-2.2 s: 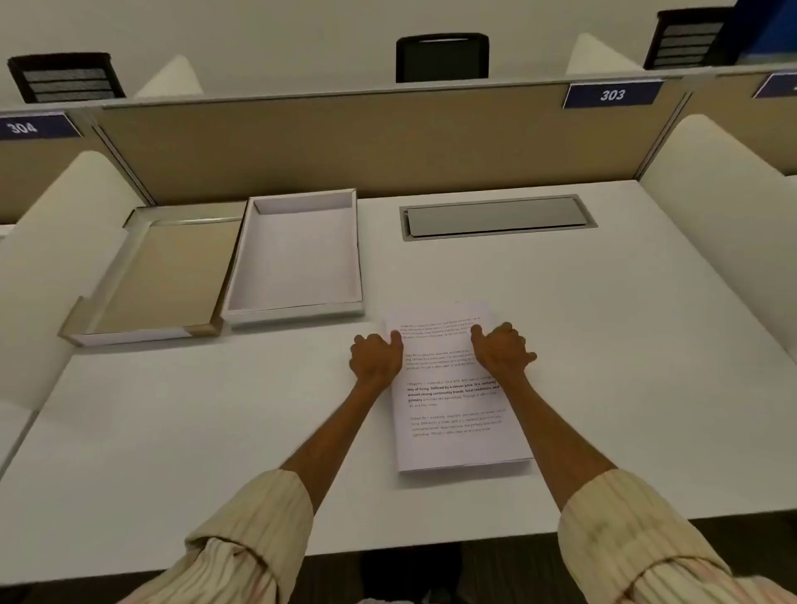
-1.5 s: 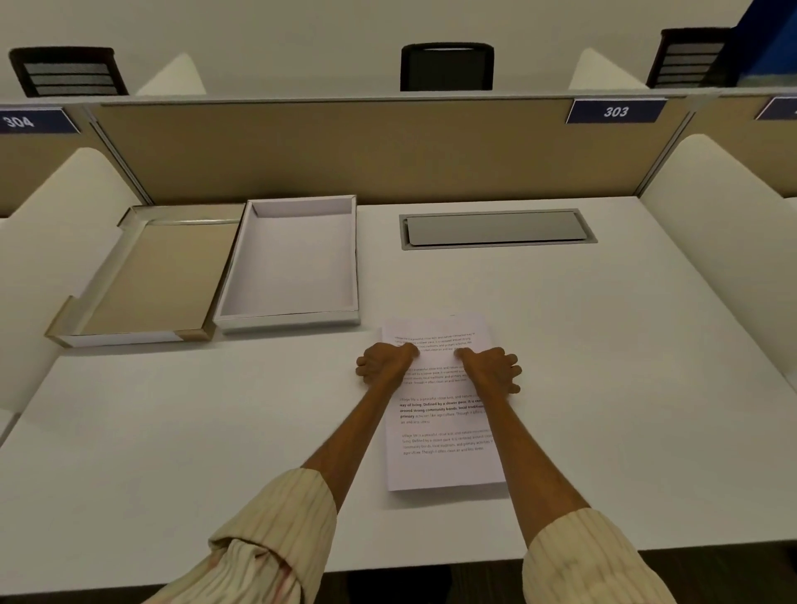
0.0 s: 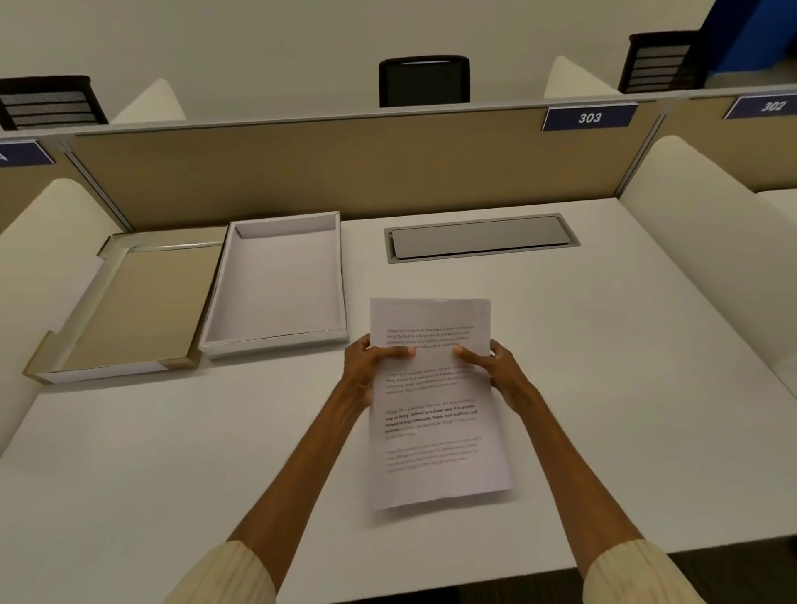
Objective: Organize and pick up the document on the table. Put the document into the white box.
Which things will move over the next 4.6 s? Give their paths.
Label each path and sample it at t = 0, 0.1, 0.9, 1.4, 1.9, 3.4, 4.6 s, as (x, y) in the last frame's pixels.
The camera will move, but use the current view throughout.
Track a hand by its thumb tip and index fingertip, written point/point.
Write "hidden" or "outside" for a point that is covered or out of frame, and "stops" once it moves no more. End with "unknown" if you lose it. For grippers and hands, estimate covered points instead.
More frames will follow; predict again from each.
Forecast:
stack of printed papers: (436, 399) (430, 384) (399, 357) (401, 360) (405, 364) (396, 355) (277, 270)
left hand: (416, 358)/(403, 342) (411, 345)/(398, 328) (347, 294)/(344, 294) (353, 315)/(333, 302) (374, 327)/(356, 310) (376, 345)/(342, 332) (247, 266)/(240, 268)
right hand: (454, 350)/(467, 339) (455, 338)/(464, 331) (468, 287)/(457, 289) (475, 299)/(463, 297) (460, 314)/(466, 310) (427, 323)/(435, 331) (294, 253)/(311, 259)

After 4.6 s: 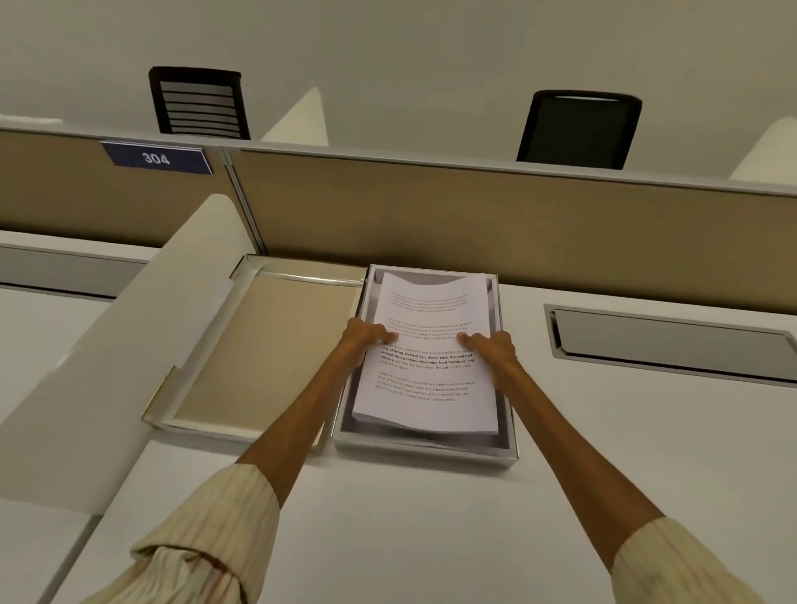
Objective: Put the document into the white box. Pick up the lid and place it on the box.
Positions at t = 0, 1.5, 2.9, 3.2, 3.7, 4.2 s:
stack of printed papers: (430, 349) (420, 345) (374, 405) stops
left hand: (398, 338)/(385, 334) (383, 346)/(380, 348) (253, 450)/(254, 436) (264, 442)/(254, 438) (264, 434)/(259, 434) (258, 410)/(185, 420)
right hand: (457, 335)/(470, 341) (463, 349)/(472, 352) (283, 442)/(300, 410) (288, 443)/(297, 433) (303, 439)/(302, 446) (298, 434)/(297, 433)

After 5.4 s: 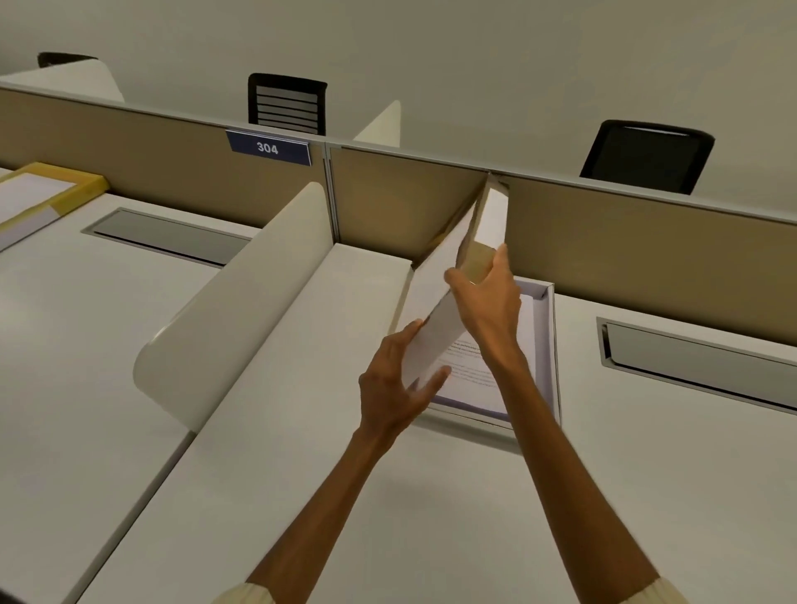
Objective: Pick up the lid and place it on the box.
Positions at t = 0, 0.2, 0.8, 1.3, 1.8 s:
gold-trimmed box lid: (448, 274) (463, 289) (485, 334) (489, 344) (486, 347)
left hand: (443, 364)/(417, 326) (434, 348)/(433, 346) (466, 391)/(414, 363) (465, 399)/(420, 357) (458, 344)/(429, 315)
right hand: (446, 265)/(500, 241) (496, 303)/(528, 287) (551, 393)/(549, 397) (546, 415)/(560, 407) (536, 352)/(561, 344)

